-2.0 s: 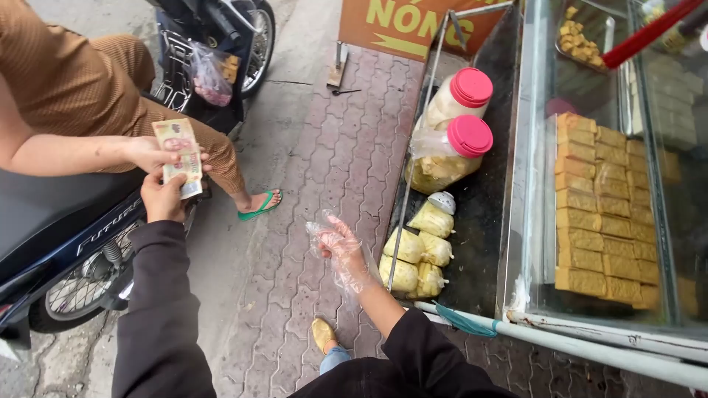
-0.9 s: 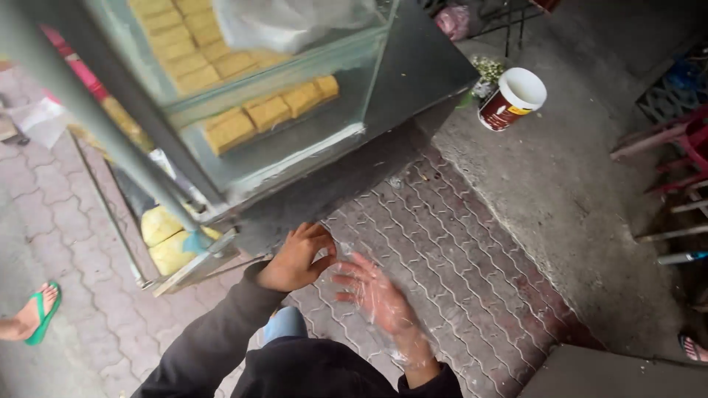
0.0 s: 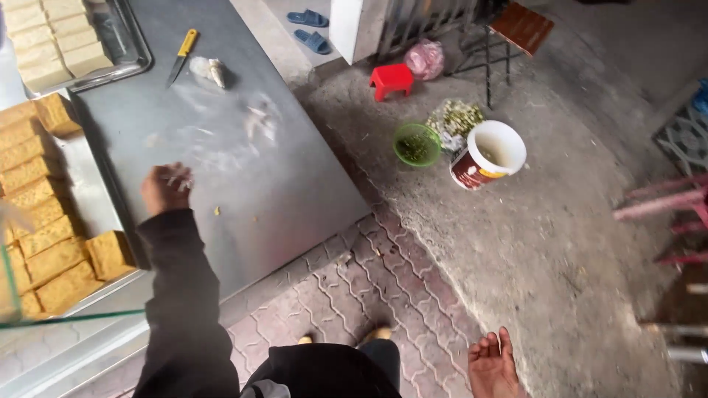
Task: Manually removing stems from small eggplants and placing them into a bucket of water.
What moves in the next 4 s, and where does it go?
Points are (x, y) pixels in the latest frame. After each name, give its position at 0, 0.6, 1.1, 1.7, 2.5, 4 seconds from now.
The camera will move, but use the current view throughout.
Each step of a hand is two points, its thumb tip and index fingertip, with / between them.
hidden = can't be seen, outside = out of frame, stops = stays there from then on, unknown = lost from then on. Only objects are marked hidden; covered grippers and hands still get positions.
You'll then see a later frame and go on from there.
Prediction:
clear plastic glove: (221, 144) (132, 113) (129, 135) (129, 135) (129, 135) hidden
yellow-handled knife: (183, 55) (183, 55) (183, 55) (183, 55) (166, 45) outside
left hand: (170, 169)/(171, 170) (173, 102)/(147, 99) (191, 24)/(168, 35) (91, 59)/(77, 62) (263, 86)/(256, 88) (426, 46)/(424, 51)
right hand: (506, 346)/(503, 332) (441, 113)/(426, 108) (300, 64)/(289, 48) (285, 49)/(295, 61) (177, 50)/(166, 51) outside

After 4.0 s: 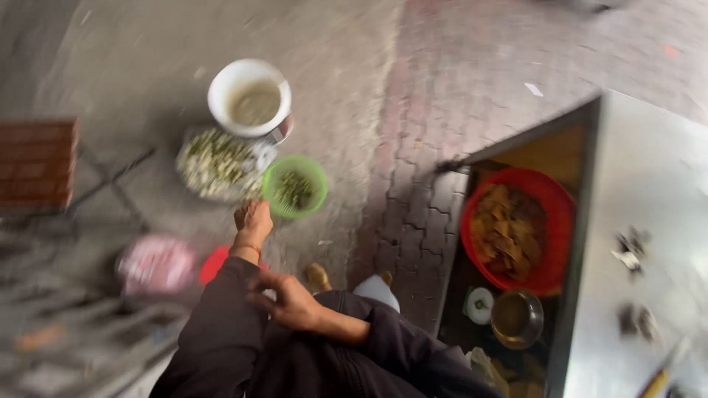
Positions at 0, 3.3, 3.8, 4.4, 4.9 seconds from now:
small white plastic finger wrap: (638, 322) hidden hidden (380, 144) (348, 148)

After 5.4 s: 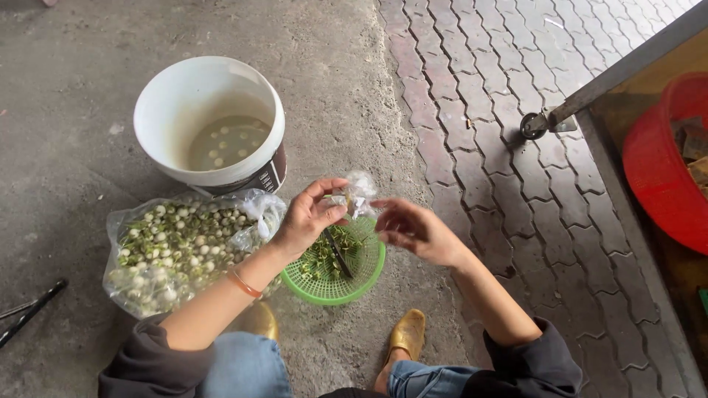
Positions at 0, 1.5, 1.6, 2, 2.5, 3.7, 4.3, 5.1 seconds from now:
small white plastic finger wrap: (354, 196) (344, 224) (338, 228) (358, 220) (338, 246) (331, 255) (338, 247) (347, 253)
black-handled knife: (336, 252) (332, 242) (331, 240) (349, 240) (320, 261) (306, 262) (318, 257) (328, 266)
left hand: (347, 208)/(347, 181) outside unknown
right hand: (382, 239)/(370, 204) (333, 254)/(340, 245) (332, 256)/(338, 245) (345, 246)/(353, 245) (330, 254)/(324, 275) (311, 278)/(315, 295) (323, 270)/(322, 275) (334, 271)/(335, 284)

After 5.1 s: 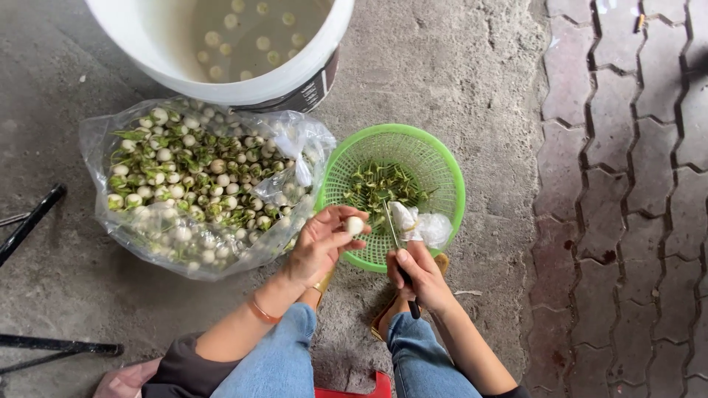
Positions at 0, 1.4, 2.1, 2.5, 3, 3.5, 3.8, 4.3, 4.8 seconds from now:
small white plastic finger wrap: (421, 226) (404, 222) (405, 223) (430, 214) (403, 217) (392, 229) (400, 227) (412, 219) (419, 213)
black-handled knife: (400, 256) (379, 250) (380, 249) (408, 244) (382, 250) (364, 253) (373, 255) (401, 253) (402, 241)
small white eggplant: hidden hidden hidden hidden (240, 176) (352, 233) (357, 239) (367, 237) hidden
left hand: (352, 231)/(353, 209) (362, 237)/(364, 221) (368, 244)/(367, 234) (268, 191)/(272, 193) (246, 181)/(243, 176) (351, 238)/(356, 225) (361, 243)/(361, 235) (363, 237)/(370, 228) (233, 177)/(228, 165)
right hand: (401, 248)/(398, 264) (375, 253)/(381, 279) (382, 252)/(381, 253) (404, 233)/(405, 264) (375, 240)/(380, 270) (363, 257)/(365, 276) (371, 258)/(374, 263) (406, 243)/(394, 246) (404, 234)/(396, 238)

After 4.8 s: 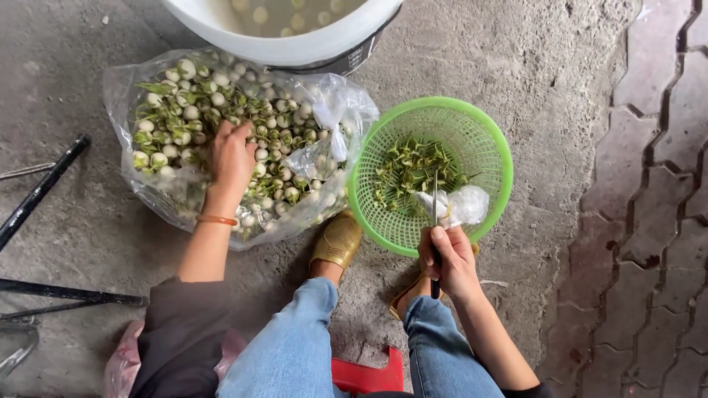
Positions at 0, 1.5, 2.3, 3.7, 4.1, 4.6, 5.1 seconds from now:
small white plastic finger wrap: (457, 206) (443, 226) (451, 223) (421, 219) (423, 210) (443, 207) (443, 221)
black-handled knife: (435, 234) (407, 258) (430, 264) (409, 248) (410, 240) (417, 245) (412, 246)
small white eggplant: hidden hidden hidden hidden hidden (370, 187) (398, 218)
left hand: (254, 145)/(249, 131) (408, 258)/(405, 239) (410, 256)/(415, 232) (248, 153)/(245, 140) (243, 171)/(241, 155) (367, 196)/(367, 173) (397, 225)/(396, 206)
right hand: (437, 227)/(428, 231) (406, 260)/(407, 253) (428, 251)/(417, 259) (394, 235)/(404, 246) (399, 226)/(406, 234) (415, 226)/(409, 251) (406, 246)/(409, 268)

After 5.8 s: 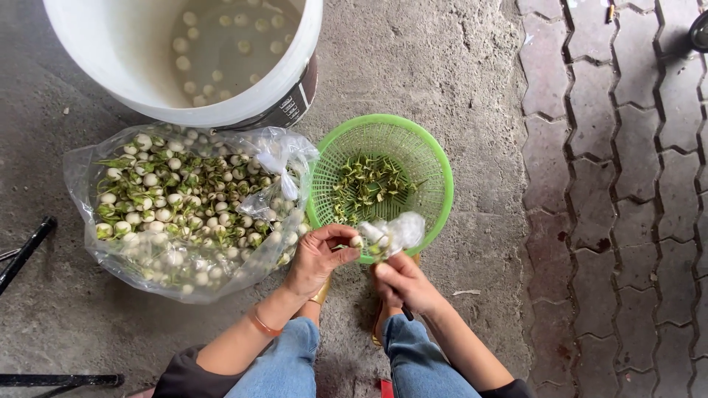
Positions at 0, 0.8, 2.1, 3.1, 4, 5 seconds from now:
small white plastic finger wrap: (395, 232) (409, 230) (383, 248) (430, 230) (398, 232) (393, 241)
black-handled knife: (388, 276) (386, 264) (358, 280) (401, 266) (380, 270) (365, 275)
small white eggplant: hidden hidden (338, 255) (301, 239) hidden hidden
left hand: (361, 250)/(356, 233) (248, 204)/(248, 197) (338, 271)/(343, 247) (293, 230)/(303, 230) (247, 218)/(238, 212) (347, 266)/(353, 246)
right hand: (382, 263)/(372, 254) (380, 257)/(386, 284) (356, 285)/(365, 297) (392, 253)/(389, 271) (372, 257)/(379, 288) (365, 280)/(360, 261)

